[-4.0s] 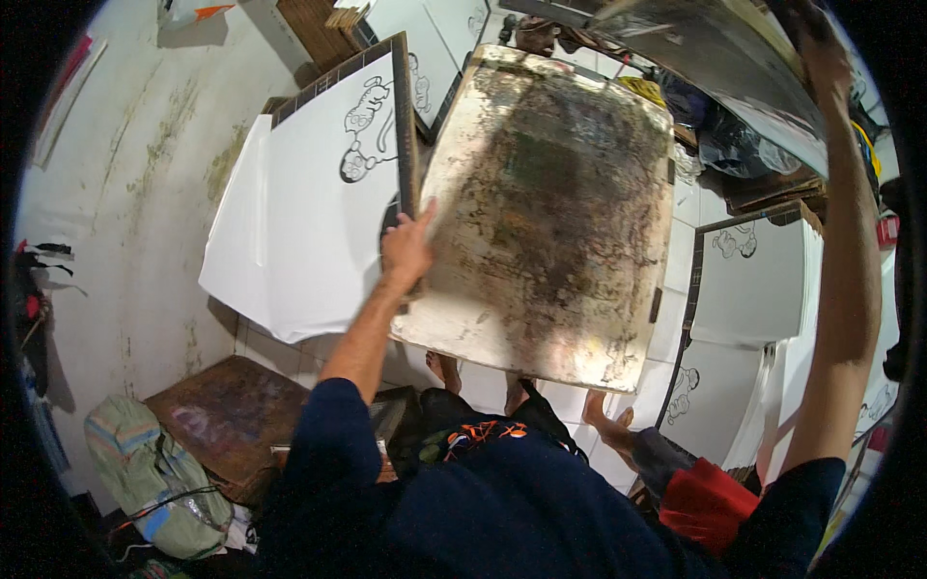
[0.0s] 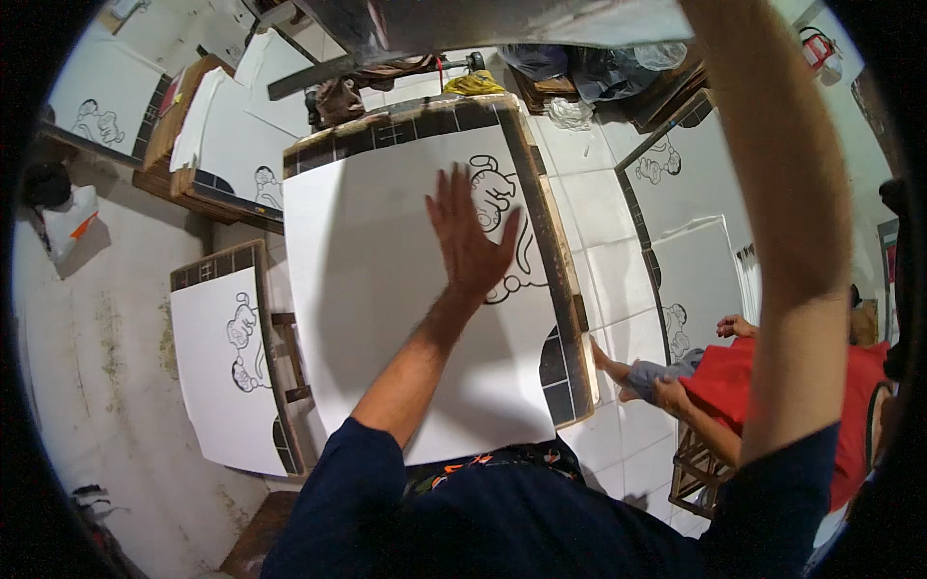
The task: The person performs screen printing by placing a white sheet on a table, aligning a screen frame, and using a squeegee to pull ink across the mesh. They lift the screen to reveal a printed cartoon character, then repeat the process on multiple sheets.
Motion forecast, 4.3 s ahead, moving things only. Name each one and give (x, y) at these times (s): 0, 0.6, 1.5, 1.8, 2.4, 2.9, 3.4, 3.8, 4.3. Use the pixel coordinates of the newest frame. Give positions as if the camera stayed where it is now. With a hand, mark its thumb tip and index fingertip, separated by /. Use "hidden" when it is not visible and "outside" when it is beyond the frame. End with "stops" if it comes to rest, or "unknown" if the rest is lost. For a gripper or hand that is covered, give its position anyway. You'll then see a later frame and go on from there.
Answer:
wooden screen printing frame: (507, 17) (517, 234) (519, 238) (517, 235) (520, 235) (522, 234) (520, 232) stops
ink-stained squeegee: hidden (504, 283) (483, 206) (467, 151) (512, 321) (508, 285) (498, 238) (474, 158) (509, 275)
white cartoon sheet on board: (432, 282) (387, 315) stops
left hand: (512, 213)/(470, 169) (440, 347)/(460, 348) (466, 374)/(421, 342) (466, 375)/(421, 343) unknown
right hand: outside (524, 284)/(512, 267) (497, 200)/(486, 188) (484, 156)/(473, 143) (528, 323)/(518, 309) (515, 292)/(511, 270) (504, 243)/(499, 220) (482, 163)/(477, 145) (546, 286)/(549, 258)

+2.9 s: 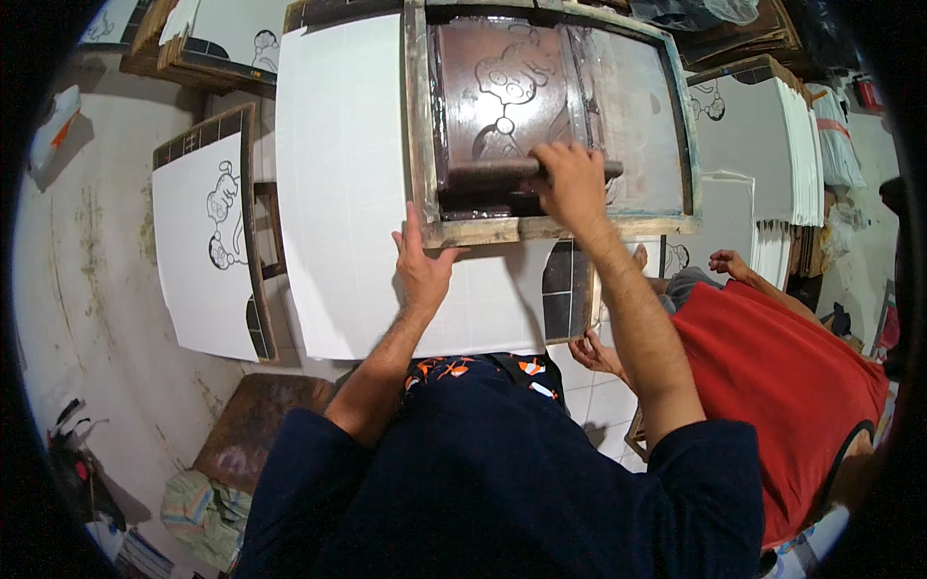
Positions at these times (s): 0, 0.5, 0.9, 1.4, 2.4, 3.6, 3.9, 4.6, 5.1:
wooden screen printing frame: (553, 123) (552, 121) (552, 120) (566, 105) outside outside outside outside outside
ink-stained squeegee: (529, 174) (527, 120) (514, 32) (540, 160) hidden hidden hidden hidden hidden
white cartoon sheet on board: (210, 236) (210, 236) (210, 236) (210, 236) (229, 241) (371, 187) (381, 173) (438, 169) (432, 174)
left hand: (461, 247)/(409, 204) (453, 254)/(407, 207) (451, 259)/(405, 213) (477, 228)/(402, 166) (271, 342)/(277, 337) (467, 364)/(468, 360) (325, 317)/(313, 310) (329, 284)/(308, 285) (324, 283)/(299, 288)
right hand: (535, 183)/(536, 158) (532, 127)/(531, 101) (522, 40)/(520, 19) (581, 184)/(594, 152) unknown

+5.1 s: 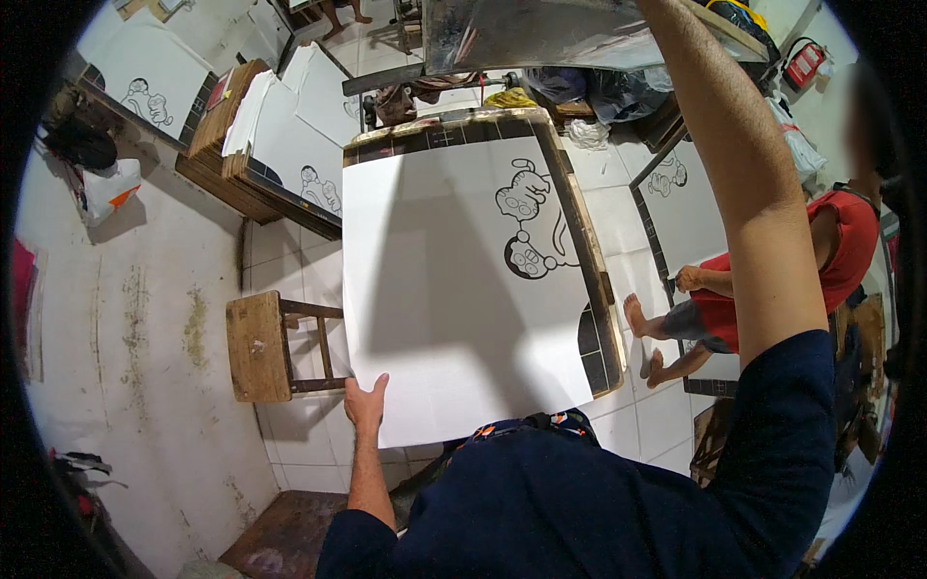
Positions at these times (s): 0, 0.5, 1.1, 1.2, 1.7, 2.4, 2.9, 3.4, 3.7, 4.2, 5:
wooden screen printing frame: (565, 35) (564, 49) (584, 207) (564, 214) (551, 223) stops
ink-stained squeegee: hidden hidden (562, 244) (551, 257) (514, 168) (509, 159) (540, 259) (548, 282) (551, 276) (500, 145) (518, 186)
white cartoon sheet on board: (466, 287) (467, 281) (426, 304) stops
left hand: (385, 375)/(360, 382) (385, 372)/(354, 378) (450, 277)/(485, 268) (458, 302)/(490, 300) (506, 344)/(467, 308) (505, 351)/(468, 313) (503, 341)/(466, 307) (496, 330)/(456, 301) (497, 330)/(460, 298) (499, 343)/(462, 311) (500, 343)/(462, 311)
right hand: outside outside (578, 235)/(577, 215) (571, 268)/(565, 244) (521, 168)/(517, 157) (513, 158)/(511, 146) (550, 264)/(543, 241) (553, 279)/(549, 262) (556, 279)/(551, 261) (514, 152)/(508, 132) (525, 191)/(517, 174)

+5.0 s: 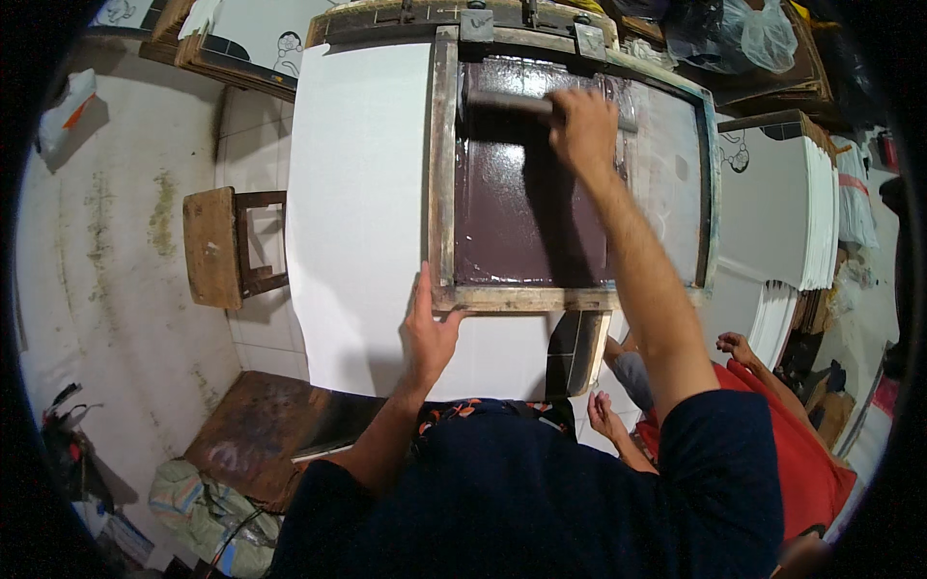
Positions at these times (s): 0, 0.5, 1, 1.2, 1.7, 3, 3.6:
wooden screen printing frame: (575, 177) (603, 180) (792, 132) (810, 83) (799, 100) (582, 152) (567, 158)
ink-stained squeegee: (545, 110) (548, 280) (755, 2) hidden outside (549, 300) (549, 300)
left hand: (463, 311)/(425, 264) (469, 298)/(420, 240) (477, 265)/(409, 154) (504, 322)/(491, 239) (810, 363)/(891, 310) (410, 231)/(442, 222) (403, 250)/(421, 238)
right hand: (551, 124)/(548, 98) (545, 307)/(559, 282) (726, 3)/(796, 13) unknown

